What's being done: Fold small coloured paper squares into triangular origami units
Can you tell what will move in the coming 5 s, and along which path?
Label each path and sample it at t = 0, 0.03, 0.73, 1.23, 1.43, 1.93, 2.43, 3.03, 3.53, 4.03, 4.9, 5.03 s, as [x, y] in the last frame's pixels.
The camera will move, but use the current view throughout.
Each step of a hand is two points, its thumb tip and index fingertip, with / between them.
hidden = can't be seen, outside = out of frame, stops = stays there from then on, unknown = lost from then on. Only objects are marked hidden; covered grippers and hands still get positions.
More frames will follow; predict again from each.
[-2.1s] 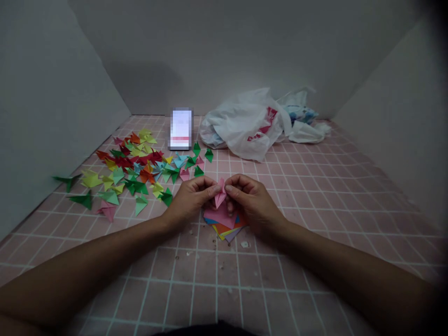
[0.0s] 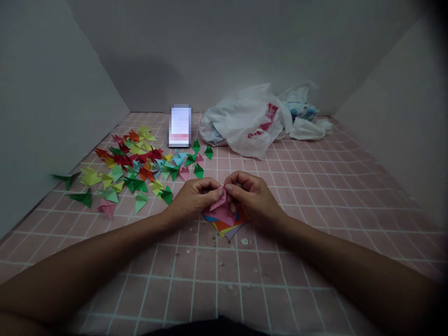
pink folded origami paper: [220, 199] [220, 199] [220, 199] [219, 198] [218, 198] [217, 200] [217, 200] [220, 203] [222, 192] [222, 192] [219, 191] [219, 189]
left hand: [227, 192]/[221, 198] [227, 192]/[221, 198] [227, 192]/[221, 198] [227, 190]/[221, 198] [225, 185]/[221, 199] [224, 186]/[216, 199] [223, 187]/[217, 199] [226, 195]/[220, 201] [230, 198]/[225, 190] [228, 191]/[223, 191] [227, 190]/[220, 185] [225, 189]/[218, 184]

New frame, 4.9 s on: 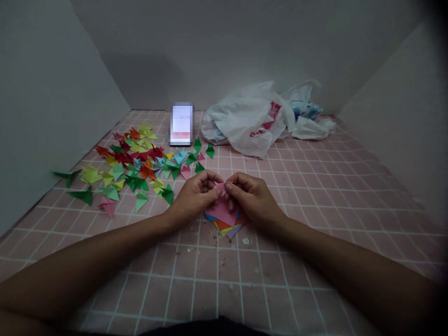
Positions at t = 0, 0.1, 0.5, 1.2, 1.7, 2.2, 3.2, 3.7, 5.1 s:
left hand: [229, 190]/[221, 184] [227, 188]/[220, 183] [223, 181]/[220, 184] [222, 184]/[218, 189] [225, 187]/[223, 187] [224, 188]/[222, 188] [223, 182]/[218, 191] [223, 185]/[218, 192] [220, 185]/[214, 172]

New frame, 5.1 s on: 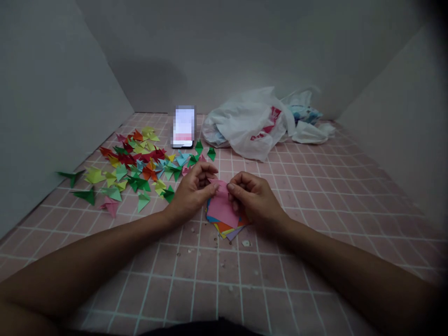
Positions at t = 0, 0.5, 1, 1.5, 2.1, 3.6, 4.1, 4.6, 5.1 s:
pink folded origami paper: [220, 187] [218, 188] [218, 189] [219, 188] [222, 187] [224, 189] [228, 193] [224, 188] [222, 195]
left hand: [221, 187]/[216, 174] [221, 181]/[214, 182] [220, 179]/[215, 185] [220, 178]/[218, 176] [223, 178]/[221, 188] [229, 193]/[221, 184] [233, 195]/[220, 200] [225, 185]/[217, 195] [228, 188]/[220, 194]
right hand: [225, 186]/[232, 192] [220, 192]/[227, 197] [220, 194]/[226, 199] [220, 191]/[227, 198] [223, 187]/[228, 191] [223, 185]/[230, 191] [227, 180]/[234, 197] [227, 187]/[230, 191] [224, 190]/[231, 194]

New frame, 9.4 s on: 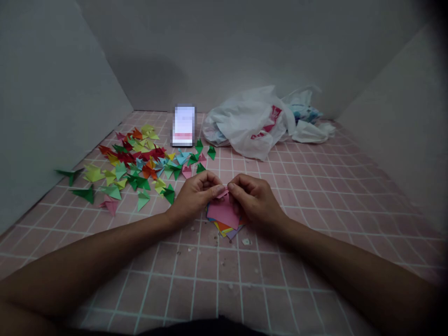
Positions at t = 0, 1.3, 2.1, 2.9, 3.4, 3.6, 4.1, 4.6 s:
pink folded origami paper: [223, 193] [224, 185] [226, 188] [230, 175] [223, 181] stops
left hand: [227, 187]/[218, 188] [217, 175]/[210, 171] [228, 182]/[216, 193] [216, 170]/[210, 178] [223, 181]/[218, 186] [229, 185]/[222, 188] [225, 183]/[216, 177] [224, 182]/[216, 180]
right hand: [227, 186]/[232, 197] [230, 179]/[236, 191] [227, 182]/[234, 195] [234, 173]/[242, 184] [232, 175]/[233, 188] [224, 186]/[230, 191] [226, 183]/[228, 187] [225, 186]/[227, 187]

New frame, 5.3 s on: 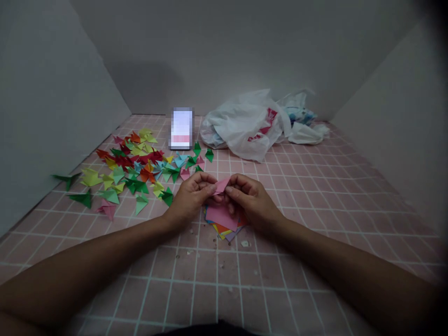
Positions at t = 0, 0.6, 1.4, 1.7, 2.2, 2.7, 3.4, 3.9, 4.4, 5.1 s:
pink folded origami paper: [221, 187] [222, 187] [224, 188] [227, 192] [226, 189] [223, 189] [221, 191] [218, 200] [217, 200] [223, 193]
left hand: [221, 186]/[215, 182] [224, 189]/[215, 185] [222, 194]/[218, 191] [217, 194]/[218, 197] [223, 193]/[218, 193] [223, 197]/[224, 186] [224, 187]/[219, 193] [224, 187]/[217, 194] [219, 182]/[214, 192] [224, 184]/[218, 193]
right hand: [222, 188]/[226, 190] [222, 190]/[226, 191] [224, 191]/[228, 190] [227, 193]/[229, 194] [227, 193]/[227, 195] [227, 193]/[231, 199] [225, 191]/[230, 197] [222, 196]/[225, 202] [220, 197]/[225, 202] [223, 191]/[230, 197]

